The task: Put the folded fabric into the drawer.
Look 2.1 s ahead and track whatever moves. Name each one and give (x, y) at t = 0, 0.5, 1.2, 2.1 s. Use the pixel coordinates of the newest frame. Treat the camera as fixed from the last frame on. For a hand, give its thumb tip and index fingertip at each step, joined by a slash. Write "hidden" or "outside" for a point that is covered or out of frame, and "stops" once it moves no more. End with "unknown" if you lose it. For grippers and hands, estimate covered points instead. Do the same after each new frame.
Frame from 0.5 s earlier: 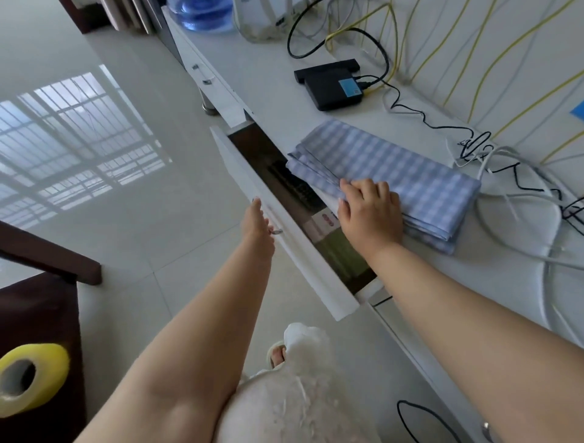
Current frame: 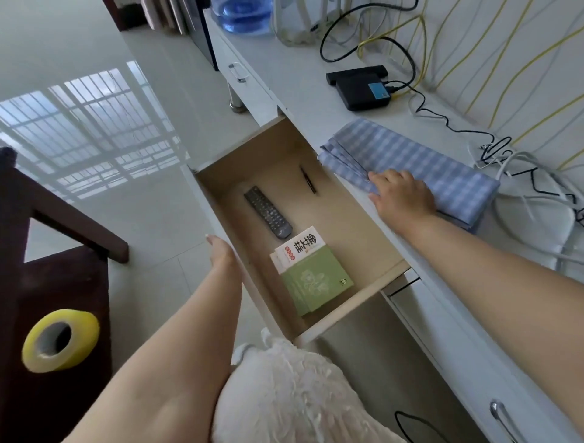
folded blue checkered fabric: (408, 172) (406, 160) (289, 204) (333, 230)
left hand: (209, 234)/(218, 247) (218, 230)/(234, 245) (201, 233)/(224, 252) (202, 238)/(219, 257)
right hand: (372, 193)/(374, 170) (392, 183)/(397, 167) (279, 200)/(282, 201) (309, 238)/(310, 228)

